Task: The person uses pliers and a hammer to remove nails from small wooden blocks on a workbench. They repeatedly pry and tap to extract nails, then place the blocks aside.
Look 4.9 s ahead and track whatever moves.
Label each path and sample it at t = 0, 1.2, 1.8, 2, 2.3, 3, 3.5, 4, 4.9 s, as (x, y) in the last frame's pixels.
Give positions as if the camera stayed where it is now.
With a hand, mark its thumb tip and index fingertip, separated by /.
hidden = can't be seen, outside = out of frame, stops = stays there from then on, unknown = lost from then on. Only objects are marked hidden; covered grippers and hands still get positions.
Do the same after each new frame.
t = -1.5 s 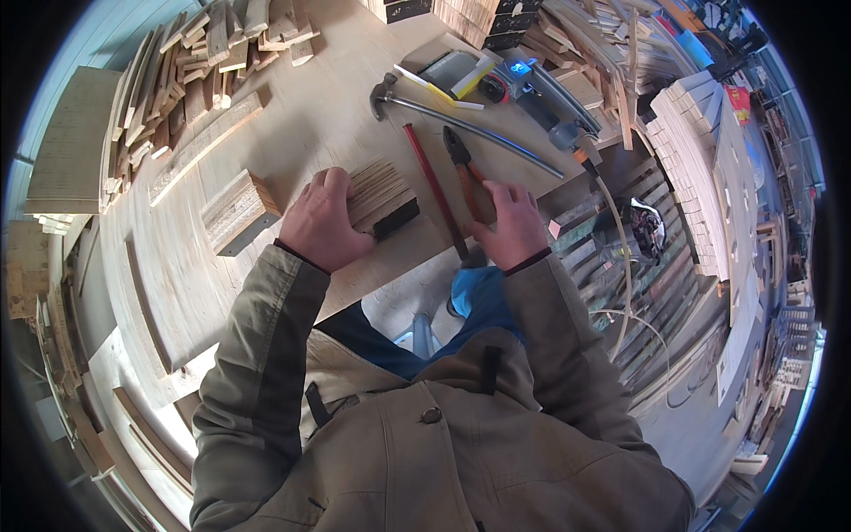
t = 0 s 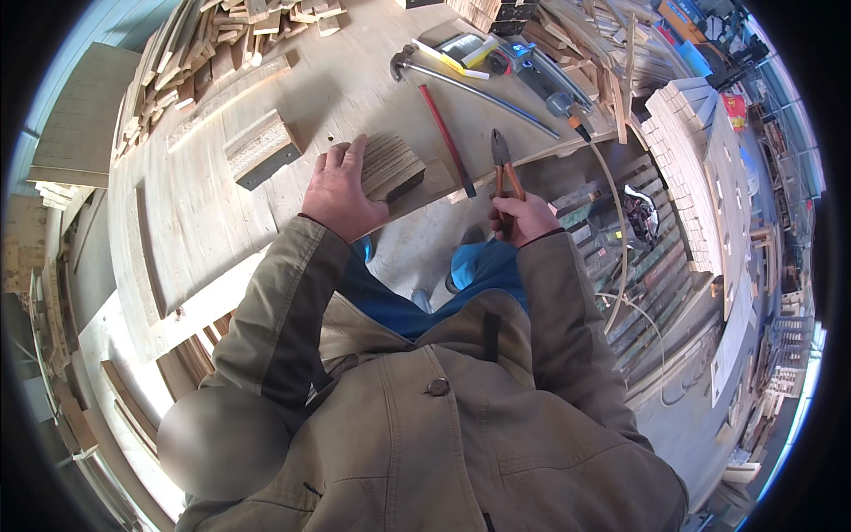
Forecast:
orange-handled pliers: (505, 176) (439, 250) (437, 240) (437, 240) (438, 241) (439, 241) (440, 241) (436, 250) (406, 254)
right hand: (501, 201)/(493, 198) (436, 284)/(437, 279) (437, 278)/(440, 275) (439, 276)/(443, 272) (440, 274)/(448, 265) (443, 279)/(451, 270) (437, 279)/(448, 277) (429, 285)/(439, 283) (387, 291)/(391, 289)

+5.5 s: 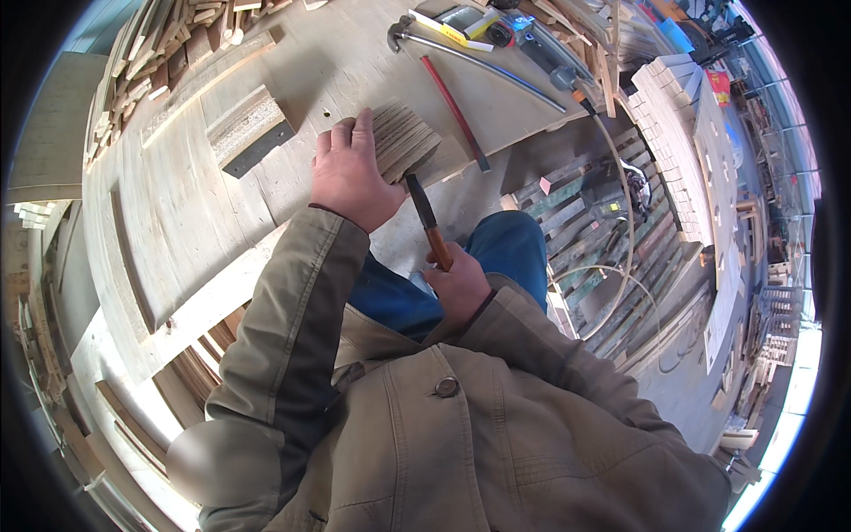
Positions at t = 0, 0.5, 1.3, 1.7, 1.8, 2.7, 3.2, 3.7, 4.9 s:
orange-handled pliers: (431, 227) (444, 223) (443, 232) (422, 237) (422, 236) (449, 217) (445, 230) (420, 232) (442, 224)
right hand: (427, 270)/(432, 260) (451, 264)/(455, 247) (430, 268)/(445, 265) (399, 273)/(412, 275) (401, 271)/(414, 273) (454, 252)/(468, 242) (437, 265)/(447, 260) (401, 269)/(410, 271) (442, 262)/(456, 255)

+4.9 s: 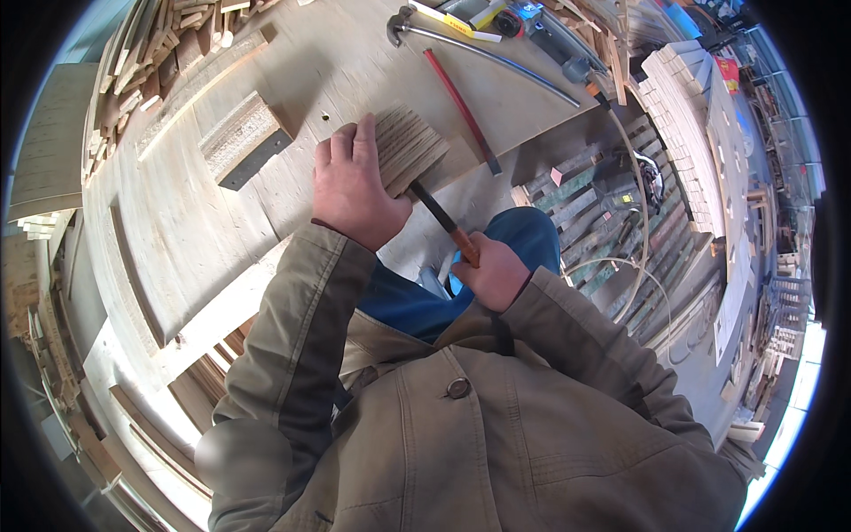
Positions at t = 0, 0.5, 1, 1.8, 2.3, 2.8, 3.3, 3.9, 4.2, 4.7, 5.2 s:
orange-handled pliers: (452, 229) (425, 244) (434, 237) (453, 227) (422, 242) (439, 236) (454, 225) (424, 246) (440, 249) (441, 256) (434, 247)
left hand: (395, 190)/(366, 116) (398, 189)/(368, 115) (396, 191)/(363, 114) (396, 191)/(364, 116) (400, 188)/(364, 115) (399, 189)/(364, 116) (394, 189)/(365, 114) (395, 191)/(365, 114) (393, 189)/(365, 114) (385, 187)/(363, 114) (378, 188)/(359, 115)
right hand: (453, 268)/(467, 259) (407, 283)/(413, 282) (424, 277)/(433, 269) (457, 267)/(468, 254) (407, 286)/(412, 283) (433, 281)/(435, 261) (463, 267)/(465, 250) (413, 293)/(415, 283) (433, 295)/(430, 280) (447, 299)/(433, 276) (443, 293)/(429, 272)

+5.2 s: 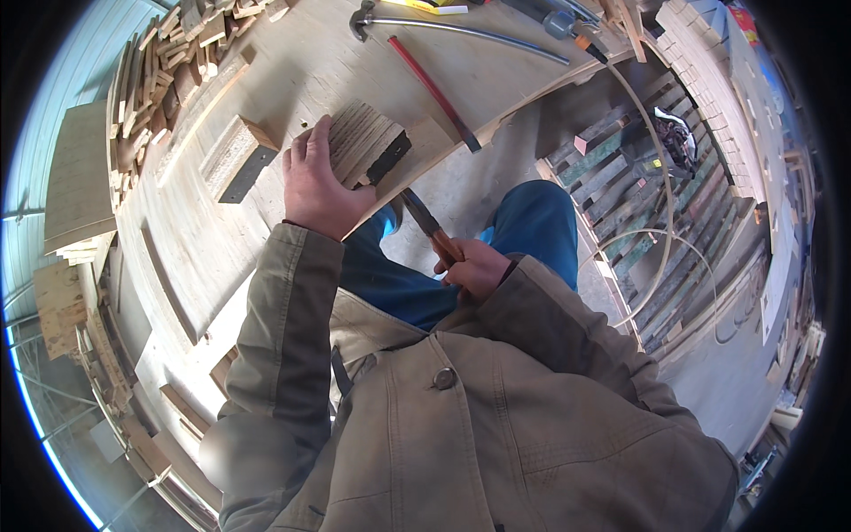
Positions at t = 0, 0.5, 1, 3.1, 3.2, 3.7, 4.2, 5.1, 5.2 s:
orange-handled pliers: (436, 233) (448, 229) (481, 214) (489, 209) (493, 205) (489, 212) (492, 214) (489, 204) (487, 201)
layered wooden block with black face: (362, 148) (362, 146) (363, 146) outside outside outside outside stops
left hand: (359, 183)/(327, 118) (358, 181)/(328, 117) (359, 181)/(327, 117) (348, 19)/outside outside outside outside outside outside
right hand: (447, 279)/(435, 258) (457, 272)/(446, 255) (474, 240)/(467, 231) (485, 237)/(470, 227) (490, 235)/(472, 225) (487, 232)/(469, 225) (489, 231)/(471, 224) (485, 229)/(468, 219) (482, 230)/(467, 219)

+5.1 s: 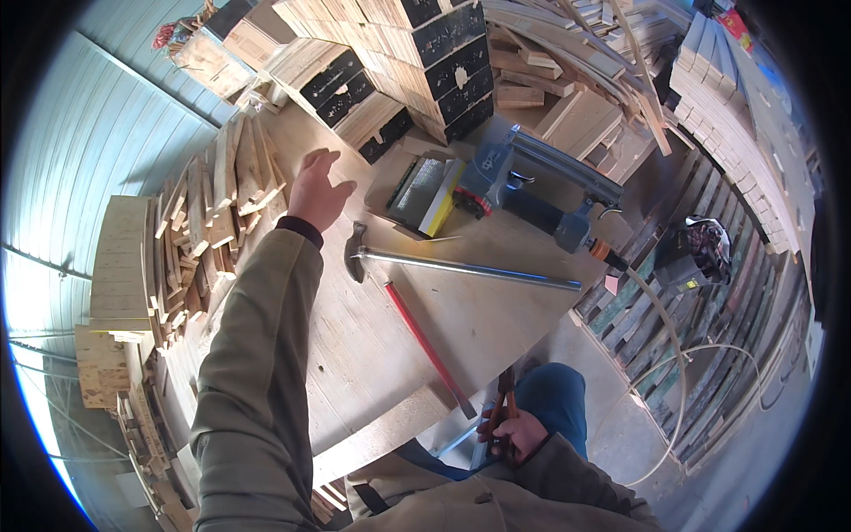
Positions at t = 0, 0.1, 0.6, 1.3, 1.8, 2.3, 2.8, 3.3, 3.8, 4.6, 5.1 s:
orange-handled pliers: (505, 403) (503, 399) (505, 397) (526, 395) (533, 397) (528, 395) (529, 396) (527, 398) (525, 402) (470, 436) (465, 441)
layered wooden block with black face: hidden hidden (272, 384) (274, 372) (274, 369) (286, 399) (290, 399) (344, 399) (368, 418) (376, 402) (397, 414)
left hand: (350, 184)/(337, 155) (335, 204)/(320, 176) (266, 345)/(251, 310) (279, 397)/(236, 359) (287, 392)/(244, 354) (284, 413)/(251, 384) (294, 419)/(266, 391) (351, 411)/(314, 393) (371, 430)/(319, 406) (383, 424)/(339, 369) (406, 434)/(363, 381)
right hand: (498, 432)/(485, 417) (496, 430)/(485, 416) (498, 423)/(491, 408) (516, 420)/(507, 404) (523, 421)/(515, 408) (520, 419)/(510, 407) (518, 420)/(511, 405) (516, 424)/(510, 408) (512, 431)/(506, 412) (478, 470)/(466, 451) (474, 470)/(467, 457)

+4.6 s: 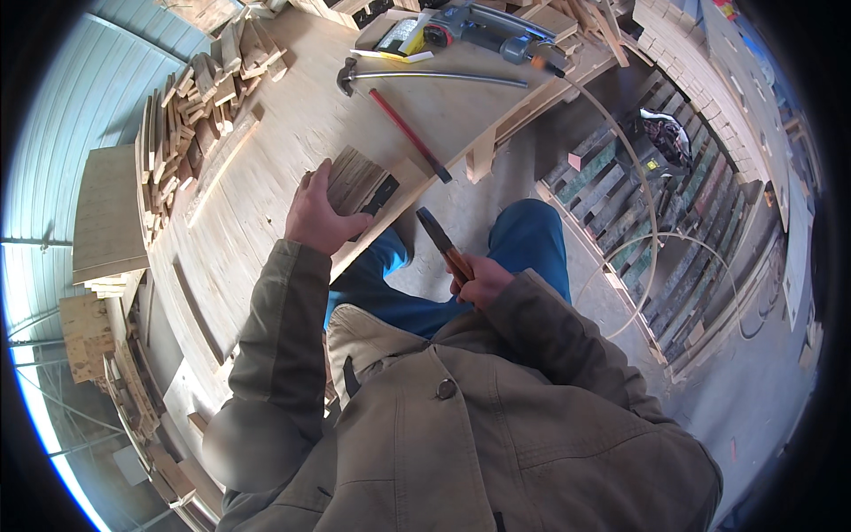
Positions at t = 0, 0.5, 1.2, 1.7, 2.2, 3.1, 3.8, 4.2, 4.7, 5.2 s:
layered wooden block with black face: (358, 186) (377, 184) (380, 179) stops
left hand: (363, 215)/(325, 160) (385, 209)/(347, 159) (388, 162)/(358, 151) (393, 163)/(360, 153) (394, 163)/(361, 154) (394, 164)/(362, 153) (394, 163)/(362, 153) (395, 163)/(363, 154) (408, 195)/(369, 136) (410, 193)/(371, 137)
right hand: (460, 291)/(446, 272) (456, 289)/(447, 278) (461, 275)/(454, 265) (465, 272)/(464, 264) (464, 269)/(467, 259) (451, 283)/(448, 277) (460, 277)/(457, 266) (452, 281)/(450, 273) (443, 275)/(452, 270) (441, 277)/(451, 272)

